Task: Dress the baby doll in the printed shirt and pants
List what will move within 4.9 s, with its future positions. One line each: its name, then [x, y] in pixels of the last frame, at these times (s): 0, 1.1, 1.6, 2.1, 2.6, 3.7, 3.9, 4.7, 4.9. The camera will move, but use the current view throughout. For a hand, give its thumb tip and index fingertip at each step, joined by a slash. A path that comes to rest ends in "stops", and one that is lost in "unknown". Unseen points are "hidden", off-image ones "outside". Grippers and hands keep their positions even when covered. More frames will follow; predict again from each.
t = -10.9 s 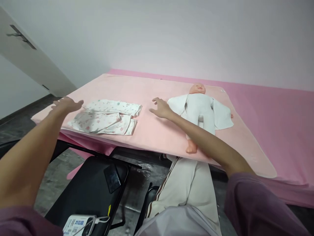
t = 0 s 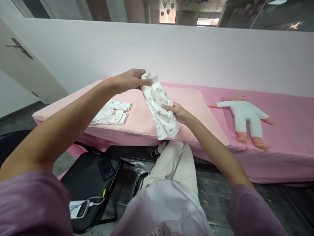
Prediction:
green-print baby shirt: [159, 106] [106, 111] [101, 104] stops
pink-print baby shirt: [102, 117] [102, 117] [102, 117] [88, 109] [148, 101] [181, 109] [178, 119] [175, 115] [175, 115]
left hand: [154, 84]/[150, 83] [108, 105]/[106, 102] unknown
right hand: [161, 106]/[159, 106] [113, 107]/[114, 102] [144, 146]/[139, 145] [169, 166]/[165, 166] [156, 128]/[162, 106] [199, 100]/[202, 102] [202, 114]/[205, 114] [208, 106]/[208, 110] [209, 106]/[209, 110]

